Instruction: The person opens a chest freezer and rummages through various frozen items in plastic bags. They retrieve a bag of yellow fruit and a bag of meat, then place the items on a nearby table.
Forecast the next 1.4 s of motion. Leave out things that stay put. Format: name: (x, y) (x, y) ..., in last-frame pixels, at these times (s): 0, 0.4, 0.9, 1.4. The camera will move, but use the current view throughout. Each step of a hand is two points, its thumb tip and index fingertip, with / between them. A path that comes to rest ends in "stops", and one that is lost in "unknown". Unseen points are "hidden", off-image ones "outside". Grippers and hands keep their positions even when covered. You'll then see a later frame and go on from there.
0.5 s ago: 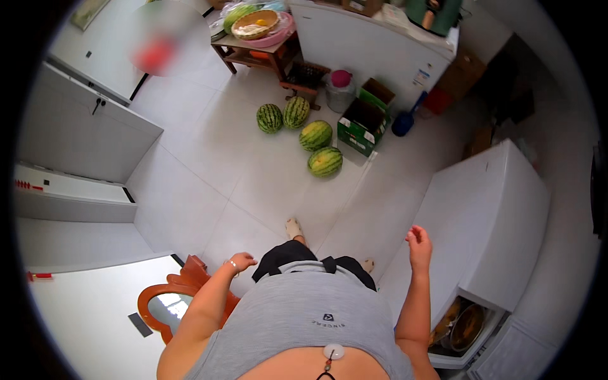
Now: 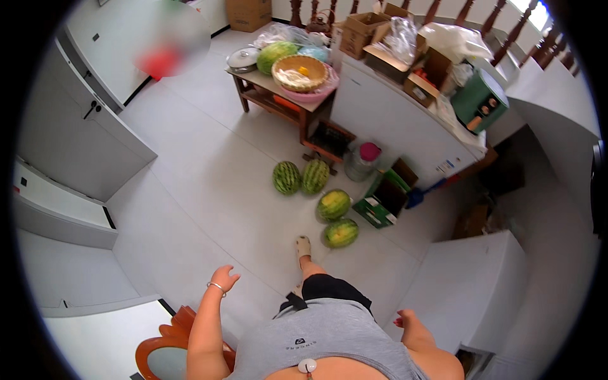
left hand: (239, 276)/(232, 268) (198, 264)/(196, 264) (170, 228)/(169, 235) (150, 123)/(150, 125)
right hand: (397, 312)/(398, 315) (340, 185)/(340, 185) (260, 136)/(265, 138) (256, 114)/(255, 115)

